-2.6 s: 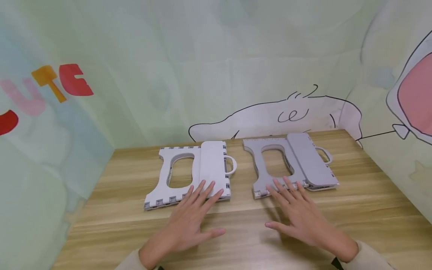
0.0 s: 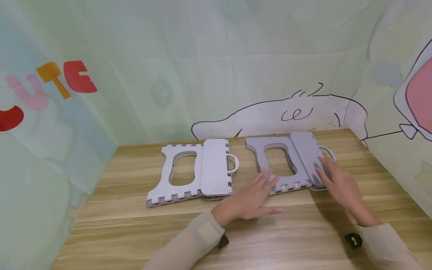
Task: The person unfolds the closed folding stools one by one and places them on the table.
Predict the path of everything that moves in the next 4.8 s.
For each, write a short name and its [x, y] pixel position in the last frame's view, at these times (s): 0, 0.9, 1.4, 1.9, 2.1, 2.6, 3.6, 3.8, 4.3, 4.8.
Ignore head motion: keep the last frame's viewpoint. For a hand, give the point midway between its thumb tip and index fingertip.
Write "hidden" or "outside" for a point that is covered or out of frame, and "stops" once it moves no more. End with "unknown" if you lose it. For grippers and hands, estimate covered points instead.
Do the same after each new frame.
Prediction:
right hand: [307, 161] [319, 153] [321, 152] unknown

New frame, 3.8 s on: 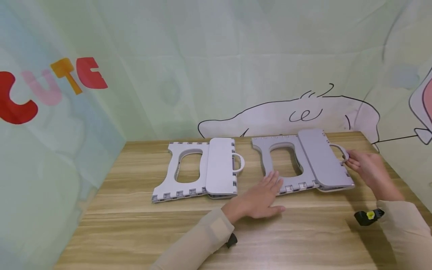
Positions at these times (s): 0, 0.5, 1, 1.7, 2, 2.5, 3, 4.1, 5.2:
gray plastic folding stool: [304, 160] [304, 159] [304, 157] [303, 151] [302, 149] [298, 145] [292, 142] [278, 141] [268, 140]
left hand: [275, 191] [274, 190] [273, 189] [271, 188] [269, 187] [267, 185] [263, 184] [255, 182] [250, 180]
right hand: [335, 150] [337, 147] [339, 142] [338, 130] [337, 125] [331, 118] [321, 111] [292, 102] [272, 100]

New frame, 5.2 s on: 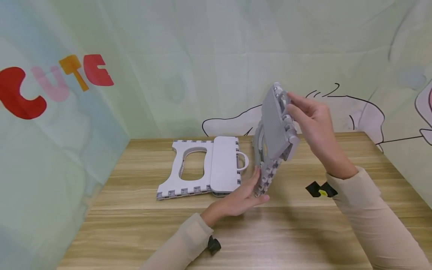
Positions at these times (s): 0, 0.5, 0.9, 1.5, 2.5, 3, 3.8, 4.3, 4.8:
gray plastic folding stool: [273, 139] [271, 139] [268, 139] [264, 139] stops
left hand: [255, 179] [253, 178] [251, 177] [249, 175] [254, 169] [253, 171] stops
right hand: [278, 99] [273, 99] [267, 99] [259, 101] [258, 104] [273, 119] [256, 168] [255, 172] [256, 172]

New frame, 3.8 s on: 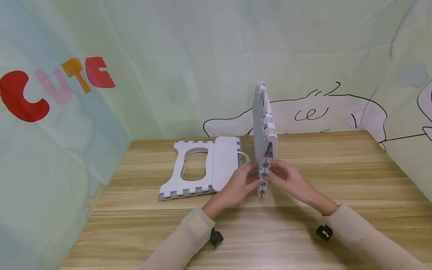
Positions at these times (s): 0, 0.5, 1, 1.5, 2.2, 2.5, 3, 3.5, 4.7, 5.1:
gray plastic folding stool: [264, 140] [264, 139] [265, 139] [269, 139] [271, 140] [273, 140] [275, 141] [277, 141] [283, 142] [285, 143]
right hand: [257, 168] [257, 172] [257, 172] [266, 172] [273, 172] [276, 173] [281, 173] [285, 173] [294, 173] [297, 172]

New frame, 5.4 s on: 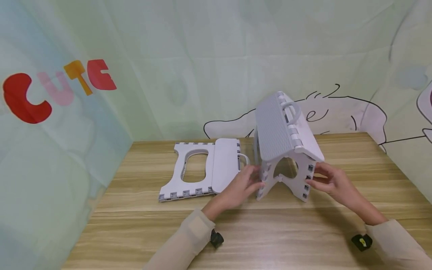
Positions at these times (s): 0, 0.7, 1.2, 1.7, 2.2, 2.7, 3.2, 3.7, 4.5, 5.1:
gray plastic folding stool: [285, 145] [286, 145] [287, 145] [288, 146] [288, 146] [288, 146] [289, 147] [289, 147] [292, 147] [294, 148]
right hand: [297, 174] [301, 174] [300, 175] [306, 170] [327, 136] [303, 120] [292, 120] [293, 121] [293, 120] [297, 122]

